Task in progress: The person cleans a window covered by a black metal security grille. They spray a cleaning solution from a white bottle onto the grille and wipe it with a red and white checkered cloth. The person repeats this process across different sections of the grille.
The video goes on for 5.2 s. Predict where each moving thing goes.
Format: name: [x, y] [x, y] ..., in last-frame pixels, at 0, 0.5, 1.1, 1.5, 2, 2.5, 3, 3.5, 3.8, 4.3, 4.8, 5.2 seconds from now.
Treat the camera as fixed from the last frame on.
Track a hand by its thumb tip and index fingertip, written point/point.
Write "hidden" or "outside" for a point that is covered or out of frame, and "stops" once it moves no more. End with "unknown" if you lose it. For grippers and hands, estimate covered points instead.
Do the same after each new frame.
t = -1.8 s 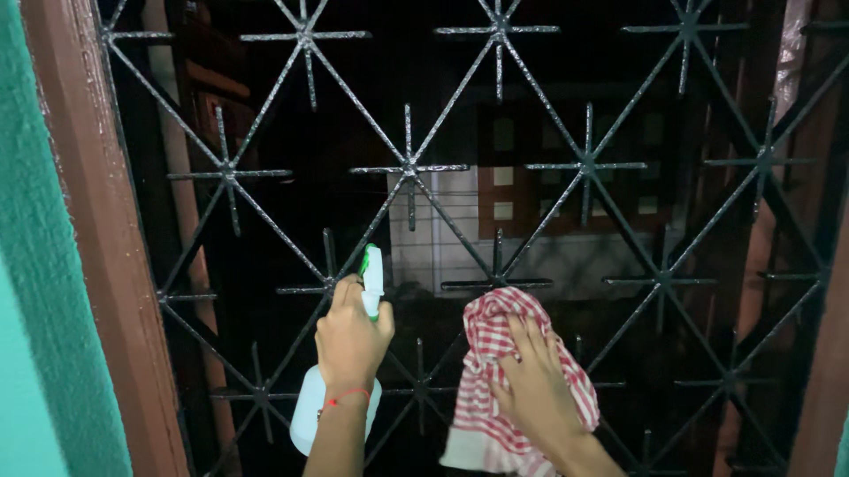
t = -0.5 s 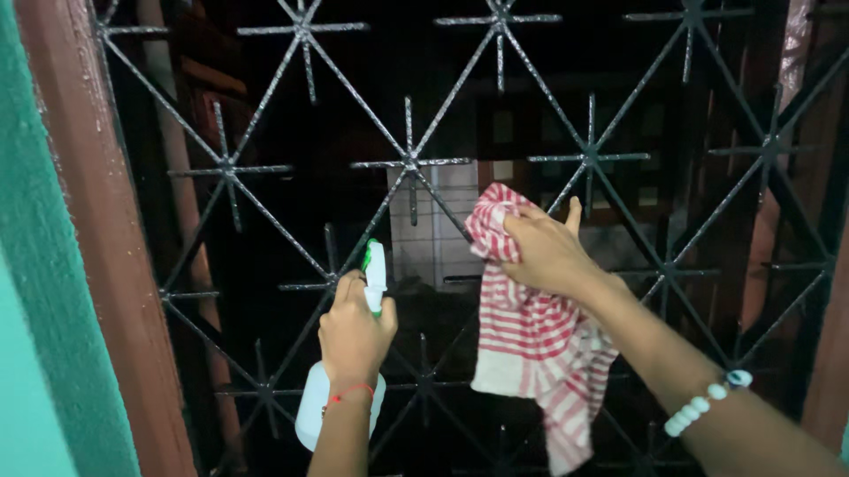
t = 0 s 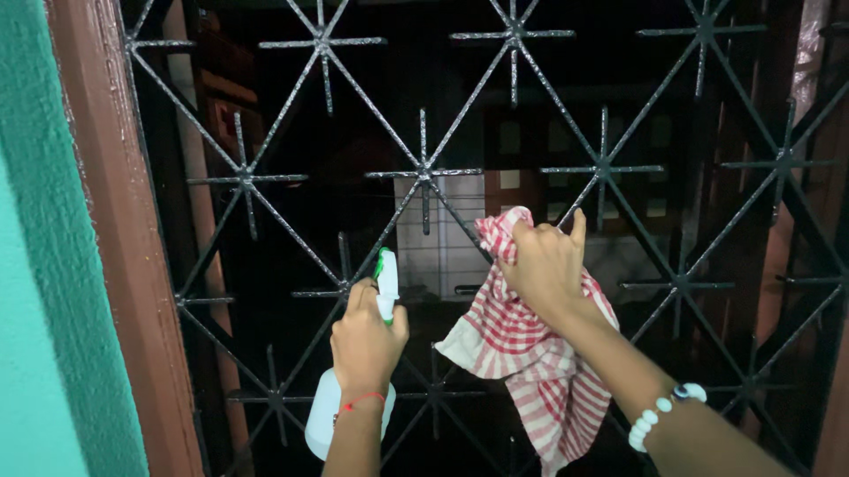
red and white checkered cloth: [533, 337] [542, 337] [542, 332] [541, 332] [545, 330] [532, 338] [544, 336] [539, 336] [540, 338] [544, 334] [534, 334] [551, 331]
right hand: [497, 262]/[519, 245] [509, 262]/[524, 239] [511, 251]/[529, 235] [515, 252]/[528, 230] [512, 255]/[530, 240] [506, 257]/[523, 246] [510, 259]/[530, 244] [508, 258]/[524, 239] [509, 259]/[524, 240] [507, 261]/[527, 244] [499, 261]/[519, 241] [506, 271]/[528, 248]

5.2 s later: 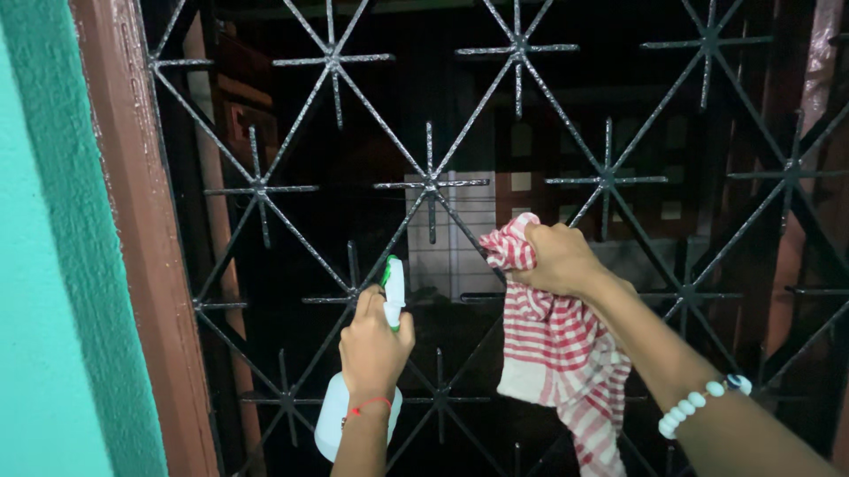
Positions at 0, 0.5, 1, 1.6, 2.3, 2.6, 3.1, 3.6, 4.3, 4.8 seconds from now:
red and white checkered cloth: [560, 339] [550, 340] [545, 342] [543, 340] [544, 345] [532, 341] [538, 343] [548, 344] [535, 346] [533, 420]
right hand: [514, 280]/[535, 257] [506, 272]/[532, 253] [507, 271]/[527, 252] [504, 266]/[527, 250] [511, 276]/[530, 256] [509, 261]/[522, 242] [509, 267]/[529, 246] [521, 273]/[533, 250] [512, 282]/[532, 272] [531, 410]/[536, 403]

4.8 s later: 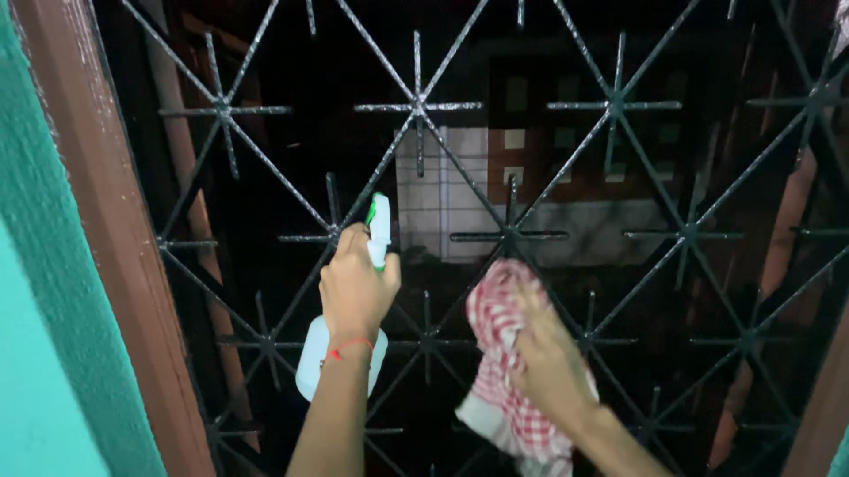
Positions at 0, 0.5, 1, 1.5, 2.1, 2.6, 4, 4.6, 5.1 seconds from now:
red and white checkered cloth: [520, 368] [523, 329] [514, 291] [524, 375] [522, 363] [509, 300] [504, 296] [501, 304] [489, 370]
right hand: [519, 359]/[524, 351] [488, 320]/[514, 311] [488, 253]/[533, 271] [490, 380]/[519, 369] [506, 345]/[515, 344] [473, 271]/[511, 265] [476, 246]/[516, 216] [478, 262]/[516, 232] [495, 397]/[513, 379]

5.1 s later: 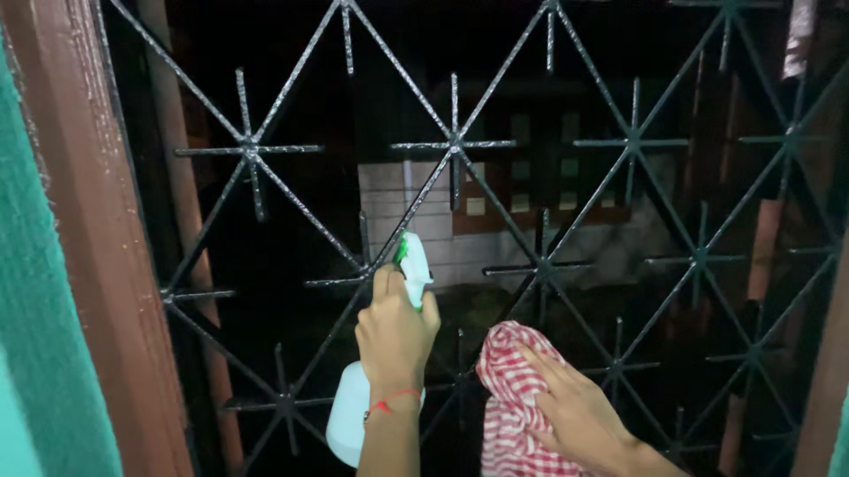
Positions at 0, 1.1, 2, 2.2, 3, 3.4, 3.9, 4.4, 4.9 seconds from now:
red and white checkered cloth: [523, 404] [538, 315] [536, 382] [540, 302] [525, 369] [524, 372] [537, 332] [533, 336] [589, 335]
right hand: [533, 432]/[548, 411] [522, 273]/[549, 244] [535, 380]/[552, 359] [521, 257]/[557, 244] [507, 352]/[535, 335] [523, 363]/[544, 361] [502, 283]/[540, 242] [487, 286]/[534, 238] [542, 287]/[543, 231]

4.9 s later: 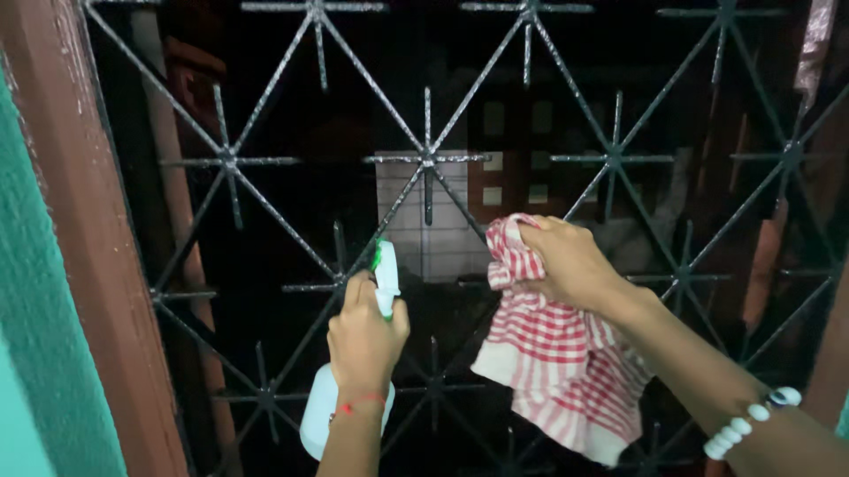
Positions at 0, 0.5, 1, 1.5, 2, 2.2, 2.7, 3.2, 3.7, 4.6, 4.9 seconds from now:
red and white checkered cloth: [557, 339] [538, 343] [534, 340] [527, 342] stops
right hand: [515, 291]/[518, 236] [483, 305]/[520, 245] [467, 294]/[518, 253] [489, 281]/[518, 242] [488, 282]/[517, 240] [488, 283]/[517, 238] [488, 282]/[518, 241] [489, 281]/[516, 243] stops

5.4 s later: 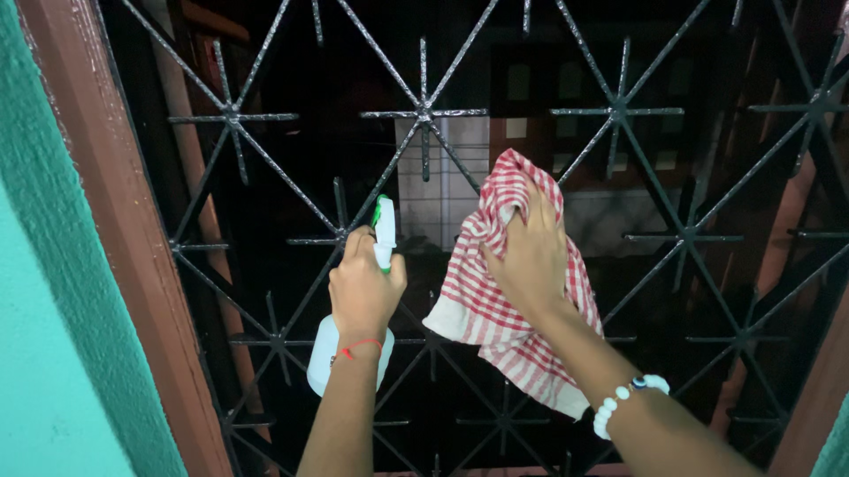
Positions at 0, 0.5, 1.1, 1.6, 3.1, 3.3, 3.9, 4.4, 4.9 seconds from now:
white spray bottle with green trigger: [383, 256] [383, 257] [383, 259] [387, 264] [392, 261] [398, 259] [494, 270] [391, 353] [381, 355]
red and white checkered cloth: [512, 289] [518, 307] [499, 365] [515, 299] [515, 300] [520, 302] [554, 299] [554, 310] [556, 315]
left hand: [390, 255]/[376, 246] [391, 256]/[376, 247] [393, 258]/[375, 250] [395, 261]/[379, 250] [399, 261]/[384, 248] [406, 258]/[391, 245] [502, 268]/[486, 236] [408, 307]/[402, 305] [401, 276]/[384, 278]
right hand: [485, 247]/[511, 225] [481, 286]/[509, 281] [494, 378]/[506, 348] [478, 266]/[515, 241] [493, 280]/[522, 255] [497, 289]/[527, 264] [532, 285]/[560, 250] [547, 286]/[578, 249] [544, 288]/[574, 261]

